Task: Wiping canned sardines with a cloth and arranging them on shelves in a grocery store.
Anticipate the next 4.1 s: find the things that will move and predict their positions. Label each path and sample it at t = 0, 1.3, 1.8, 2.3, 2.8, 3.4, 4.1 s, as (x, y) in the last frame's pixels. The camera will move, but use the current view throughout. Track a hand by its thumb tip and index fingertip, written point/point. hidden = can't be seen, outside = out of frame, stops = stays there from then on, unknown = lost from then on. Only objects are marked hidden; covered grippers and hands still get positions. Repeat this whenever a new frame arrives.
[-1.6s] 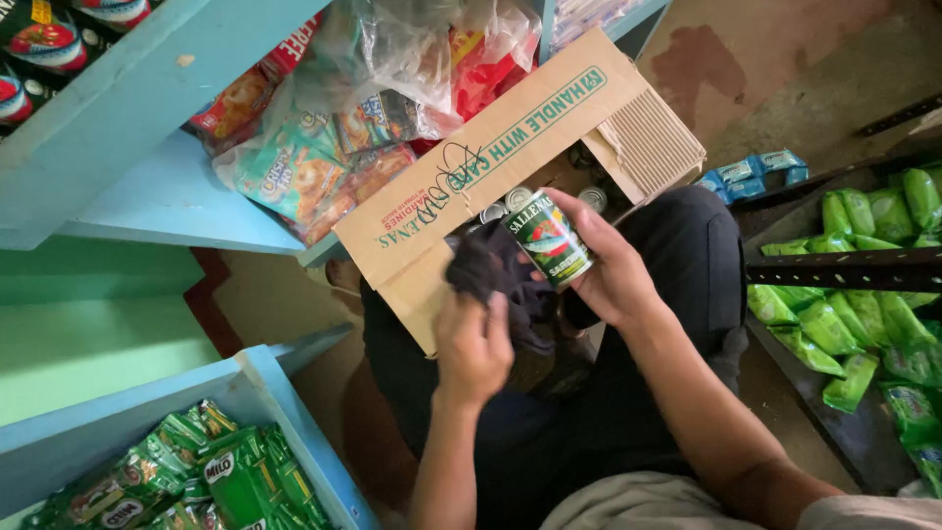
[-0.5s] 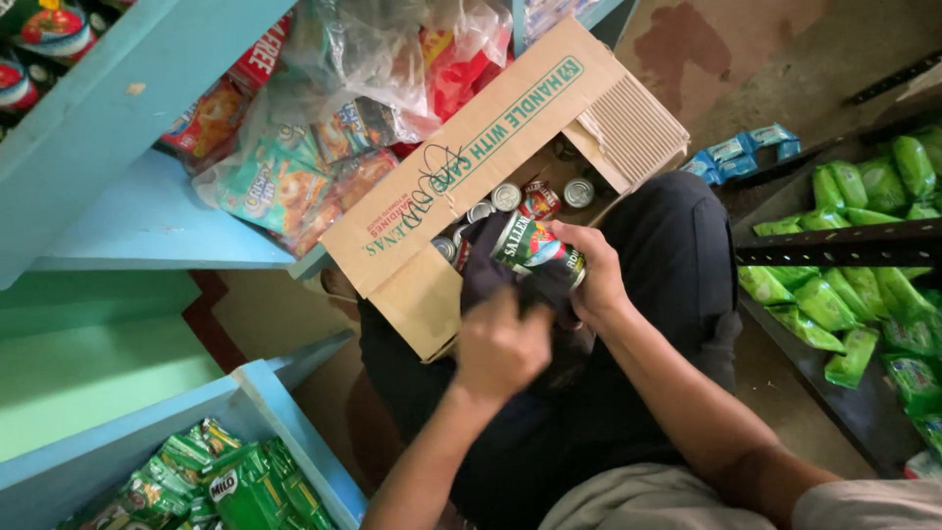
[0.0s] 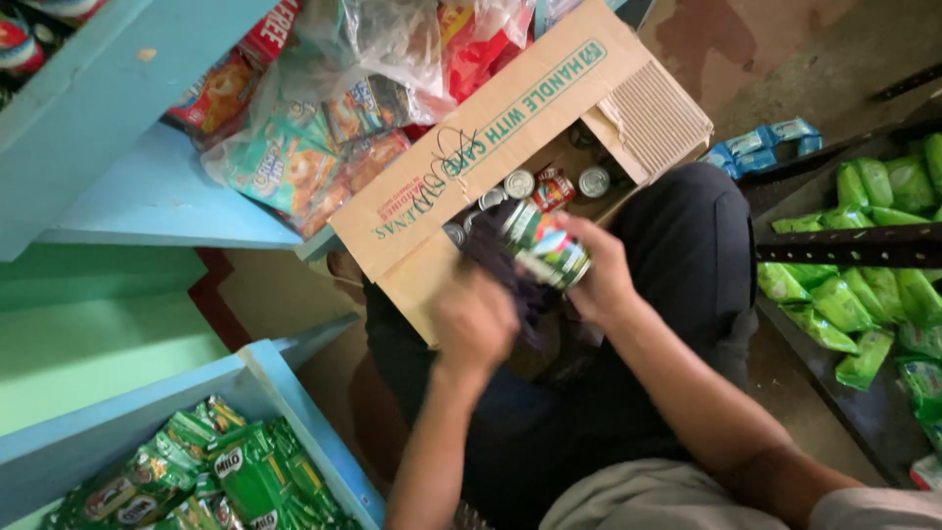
green sardine can: (546, 246) (564, 242) (581, 277) (576, 286) (609, 265) (627, 309) (583, 287)
black cloth: (503, 265) (499, 272) (519, 291) (506, 282) (528, 293) (542, 299) (503, 295)
left hand: (485, 282)/(488, 294) (500, 301)/(491, 296) (590, 371)/(584, 356) (532, 325)/(520, 344) (572, 378)/(577, 362) (594, 390)/(608, 373) (528, 361)/(533, 360)
right hand: (565, 214)/(539, 220) (603, 223)/(543, 183) (571, 334)/(589, 236) (591, 335)/(571, 248) (673, 241)/(573, 215) (611, 375)/(623, 267) (564, 334)/(557, 269)

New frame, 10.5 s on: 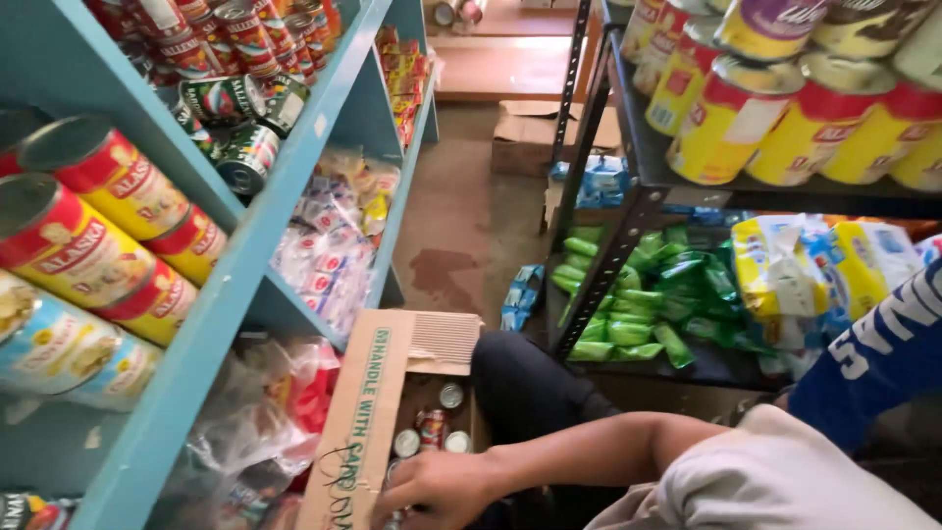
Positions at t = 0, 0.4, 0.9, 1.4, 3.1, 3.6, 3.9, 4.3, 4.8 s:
black cloth: (450, 507) (448, 516) (446, 529) outside hidden hidden hidden (448, 517) outside
right hand: (406, 520)/(379, 525) (524, 491)/(503, 478) (389, 495)/(367, 478) outside (182, 486)/(131, 493) unknown

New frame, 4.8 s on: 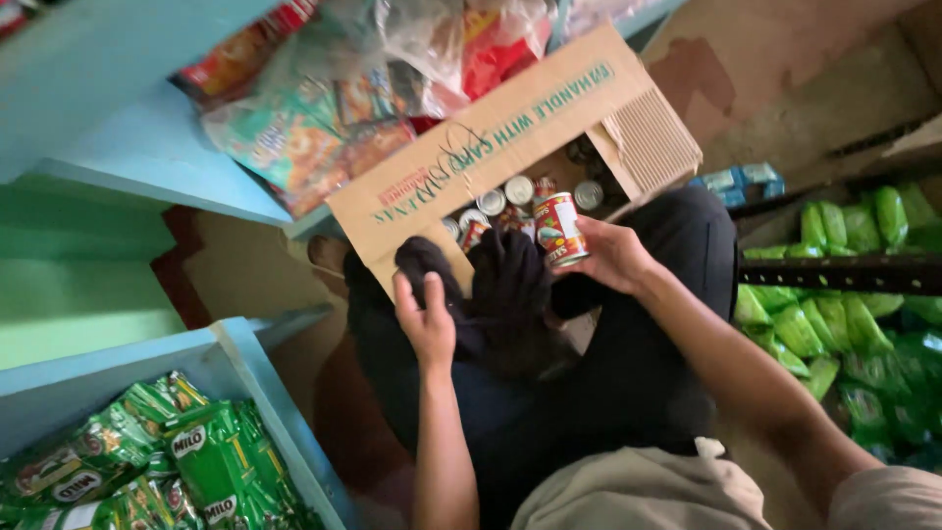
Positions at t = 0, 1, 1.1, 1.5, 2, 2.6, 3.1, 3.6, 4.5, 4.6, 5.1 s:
black cloth: (493, 283) (495, 269) (495, 268) (498, 266) (503, 275) (491, 272) (517, 263) (514, 256) (515, 257) (503, 248) (532, 268)
red sardine can: (559, 230) (550, 205) stops
green sardine can: hidden hidden hidden hidden hidden (542, 205) (539, 310) (545, 300) (546, 303) (547, 295) (551, 263)
left hand: (439, 274)/(437, 274) (448, 254)/(444, 256) (448, 255)/(443, 257) (451, 255)/(449, 271) (452, 255)/(444, 258) (433, 258)/(424, 266) (538, 262)/(523, 294) (516, 260)/(501, 290) (541, 282)/(525, 305) (496, 248)/(484, 278) (551, 273)/(536, 277)
right hand: (576, 217)/(556, 214) (541, 186)/(564, 170) (547, 172)/(570, 148) (578, 178)/(582, 174) (571, 177)/(583, 165) (547, 218)/(546, 186) (532, 258)/(525, 262) (541, 248)/(526, 275) (547, 262)/(518, 258) (552, 258)/(516, 257) (572, 229)/(529, 220)

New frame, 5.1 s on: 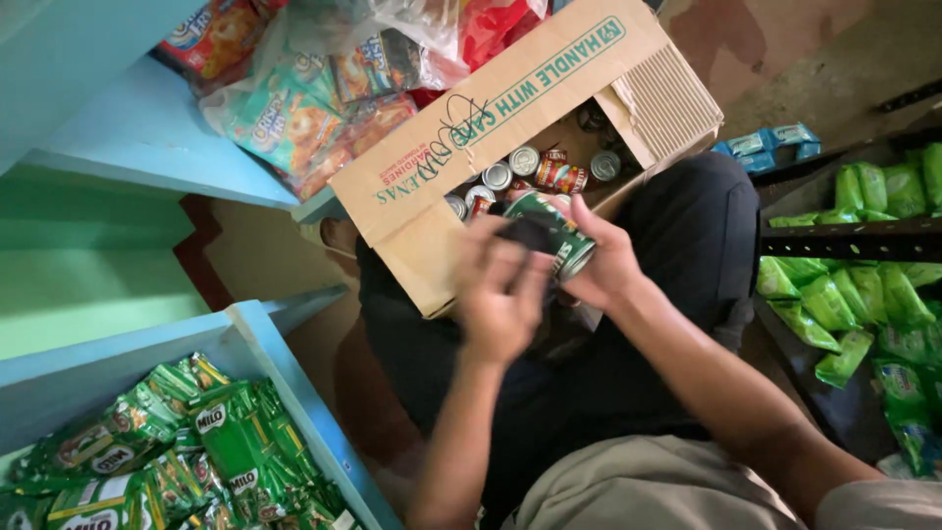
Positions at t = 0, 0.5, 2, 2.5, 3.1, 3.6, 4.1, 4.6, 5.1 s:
black cloth: (527, 243) (497, 243) (490, 251) (516, 259) (504, 253) (502, 245) (520, 257) (499, 246) (528, 238)
green sardine can: (552, 236) (541, 253) (570, 219) (574, 234) (571, 236) (572, 238) (551, 233) (569, 239) (561, 253)
left hand: (547, 247)/(532, 252) (485, 229)/(481, 236) (490, 262)/(480, 240) (574, 294)/(576, 269) (495, 275)/(484, 228) (520, 263)/(518, 238) (578, 288)/(556, 266) (457, 243)/(463, 238) (564, 246)/(551, 245)
right hand: (573, 199)/(529, 191) (589, 198)/(517, 215) (634, 197)/(560, 199) (615, 233)/(569, 209) (641, 213)/(562, 188) (636, 186)/(544, 230) (580, 208)/(548, 212) (587, 212)/(561, 202) (573, 216)/(552, 217)

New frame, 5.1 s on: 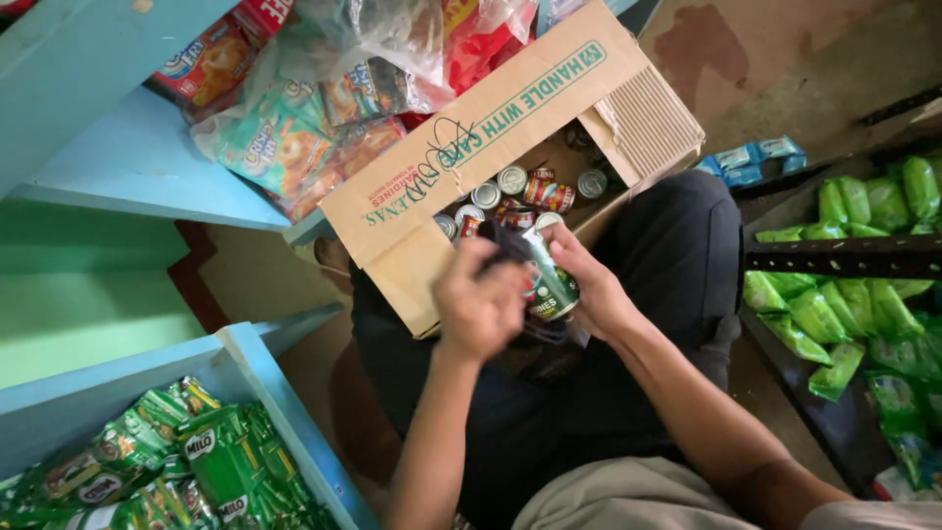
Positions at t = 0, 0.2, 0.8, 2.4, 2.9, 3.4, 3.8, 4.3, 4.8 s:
black cloth: (508, 265) (518, 288) (468, 281) (473, 264) stops
green sardine can: (545, 277) (535, 266) (524, 233) hidden hidden outside outside outside outside
left hand: (543, 273)/(531, 271) (569, 312)/(565, 299) (416, 238)/(406, 233) (427, 271)/(418, 261) stops
right hand: (555, 241)/(534, 241) (554, 246)/(544, 244) (519, 257)/(511, 174) unknown

